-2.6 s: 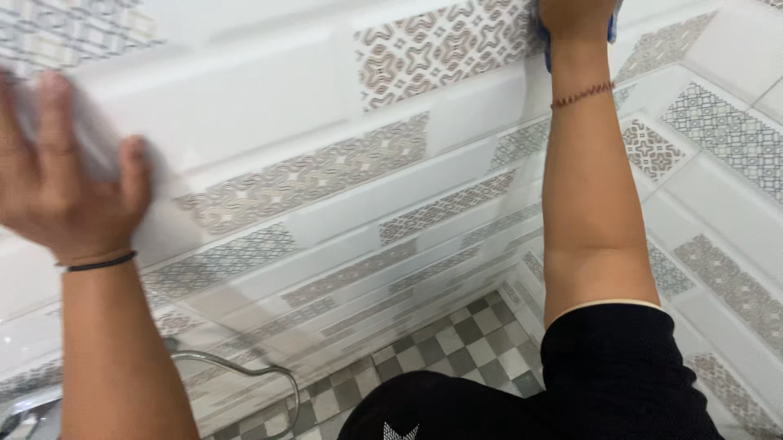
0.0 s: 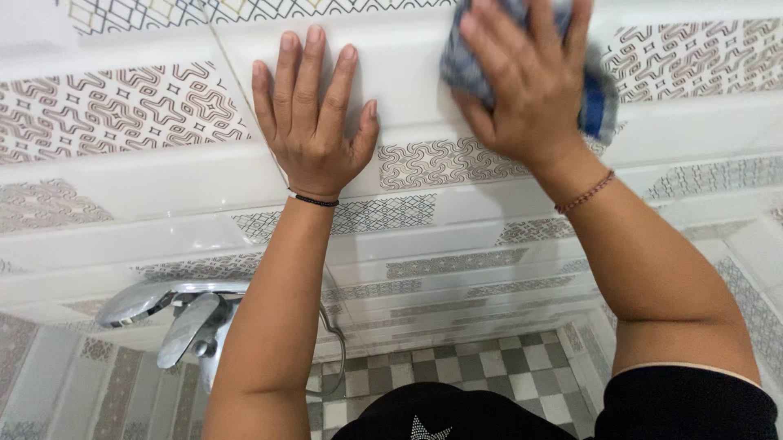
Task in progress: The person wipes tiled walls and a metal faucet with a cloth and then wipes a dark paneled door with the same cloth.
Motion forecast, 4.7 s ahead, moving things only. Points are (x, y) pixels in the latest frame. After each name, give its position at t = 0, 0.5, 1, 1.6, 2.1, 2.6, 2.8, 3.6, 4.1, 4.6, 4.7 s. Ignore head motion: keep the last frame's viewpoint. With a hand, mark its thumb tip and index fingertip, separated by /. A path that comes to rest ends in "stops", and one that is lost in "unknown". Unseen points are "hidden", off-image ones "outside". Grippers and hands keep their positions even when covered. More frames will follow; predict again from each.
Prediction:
blue and gray checked cloth: (524, 64) (545, 58) (632, 71) (711, 36) outside outside outside outside (562, 59) outside outside
left hand: (369, 96)/(350, 48) (395, 90)/(379, 42) (369, 91)/(347, 43) (383, 98)/(355, 51) (340, 121)/(323, 94) (449, 170)/(431, 123) (433, 178)/(408, 137) (554, 127)/(549, 85) (446, 138)/(415, 95) (385, 118)/(349, 76) (383, 113)/(345, 70)
right hand: (458, 76)/(473, 25) (485, 68)/(508, 33) (667, 16)/outside (664, 27)/outside outside outside outside outside (485, 88)/(500, 20) outside (471, 13)/outside

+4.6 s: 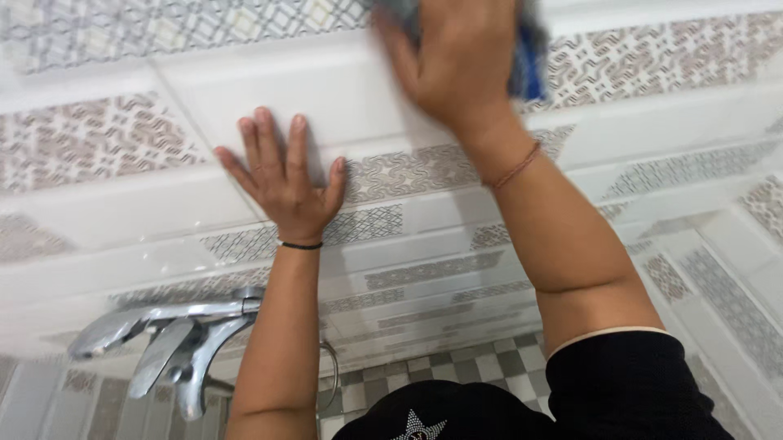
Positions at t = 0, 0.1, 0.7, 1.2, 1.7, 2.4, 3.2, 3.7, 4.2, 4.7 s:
blue and gray checked cloth: (471, 31) (449, 53) (516, 109) (522, 75) (731, 99) (505, 186) (685, 131) (624, 81) (637, 195) (554, 214)
left hand: (336, 155)/(298, 120) (334, 150)/(294, 115) (334, 146)/(292, 113) (344, 153)/(300, 123) (314, 191)/(265, 155) (304, 222)/(259, 210) (322, 266)/(242, 246) (288, 278)/(202, 270) (334, 257)/(258, 236) (422, 245)/(363, 216)
right hand: (388, 43)/outside (397, 69)/(411, 9) (478, 118)/(497, 81) (484, 70)/(512, 61) outside (471, 192)/(479, 164) (673, 121)/(749, 106) (598, 83)/(665, 31) (621, 195)/(665, 174) (516, 215)/(535, 200)

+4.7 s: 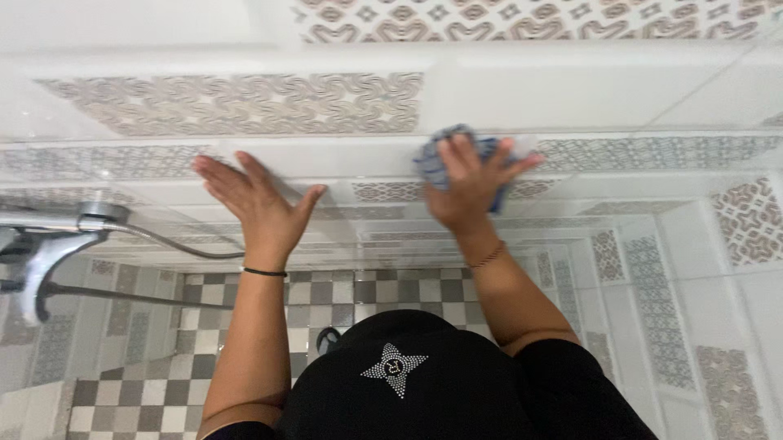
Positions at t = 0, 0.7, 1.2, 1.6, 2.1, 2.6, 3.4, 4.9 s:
blue and gray checked cloth: (462, 165) (458, 84) (590, 127) (610, 198) (490, 177) (319, 157) (503, 68) (770, 98)
left hand: (323, 191)/(236, 159) (341, 221)/(268, 195) (370, 211)/(309, 181) (392, 202)/(341, 161) (348, 246)/(292, 203) (357, 271)/(304, 228) (344, 261)/(288, 219) (375, 252)/(315, 221)
right hand: (424, 163)/(442, 148) (416, 90)/(466, 51) (566, 128)/(615, 103) (588, 197)/(642, 185) (461, 181)/(488, 162) (288, 164)/(244, 157) (464, 58)/(536, 7) (772, 86)/outside

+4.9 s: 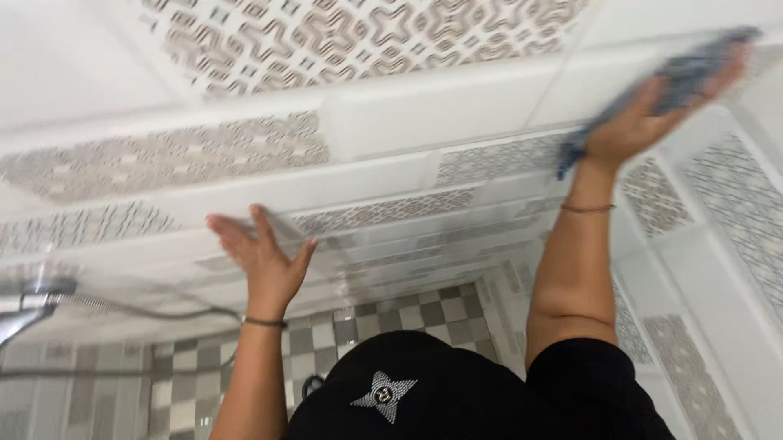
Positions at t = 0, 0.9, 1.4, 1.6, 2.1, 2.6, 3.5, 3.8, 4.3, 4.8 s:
blue and gray checked cloth: (661, 92) (478, 323) (366, 352) (320, 378) (223, 272) (208, 325) (190, 310) (156, 308) (178, 330) (287, 346)
left hand: (318, 243)/(251, 203) (422, 369)/(397, 324) outside outside (215, 406)/(172, 374) (202, 350)/(161, 310) (198, 335)/(187, 306) (178, 317)/(174, 292) (191, 345)/(194, 324) (228, 408)/(229, 366)
right hand: (661, 81)/(731, 72) (473, 310)/(466, 305) (359, 344)/(347, 324) (316, 370)/(292, 360) (229, 275)/(205, 253) (225, 309)/(181, 300) (242, 395)/(235, 354) (266, 388)/(266, 363) (259, 386)/(257, 366) (283, 335)/(287, 315)

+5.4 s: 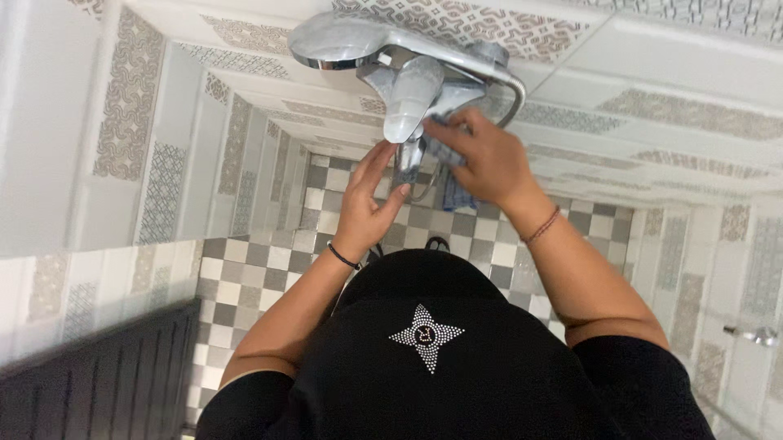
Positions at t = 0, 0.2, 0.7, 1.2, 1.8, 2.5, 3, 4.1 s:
blue and gray checked cloth: (453, 165) (462, 139) (485, 100) (442, 116) (468, 99) (494, 156) (386, 177) outside
left hand: (406, 187)/(395, 145) (416, 192)/(397, 143) (397, 157)/(372, 118) (397, 144)/(395, 115) (427, 139)/(421, 99) (476, 162)/(466, 127) (379, 161)/(378, 139) outside
right hand: (447, 151)/(426, 127) (474, 136)/(459, 90) (461, 116)/(483, 65) (423, 139)/(414, 104) (467, 125)/(478, 87) (503, 178)/(486, 160) (389, 189)/(384, 153) outside

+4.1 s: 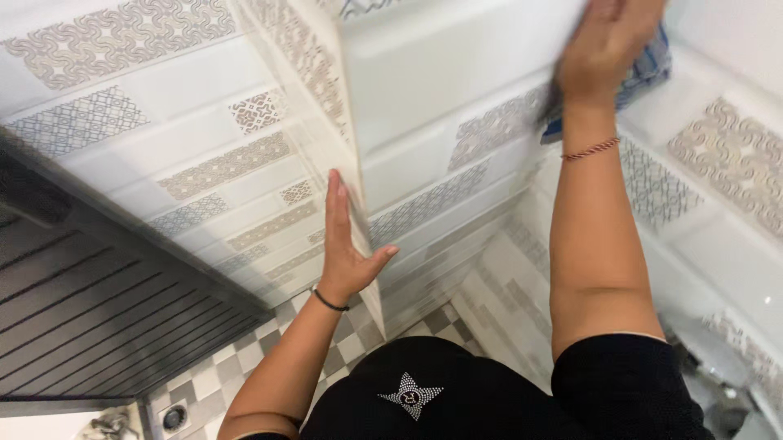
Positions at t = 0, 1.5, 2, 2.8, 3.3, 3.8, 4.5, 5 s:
blue and gray checked cloth: (624, 76) (258, 121) outside (296, 64) (270, 47) (306, 91) (300, 84) (308, 121)
left hand: (398, 247)/(345, 187) (265, 132)/(257, 85) outside (316, 78)/(303, 35) (275, 26)/outside (313, 85)/(318, 53) (327, 86)/(302, 36) (315, 119)/(312, 88)
right hand: outside (293, 280)/(310, 226) (327, 234)/(354, 199) (335, 226)/(365, 196) (334, 223)/(364, 195) (335, 225)/(365, 196) (341, 231)/(372, 200) (340, 228)/(370, 200)

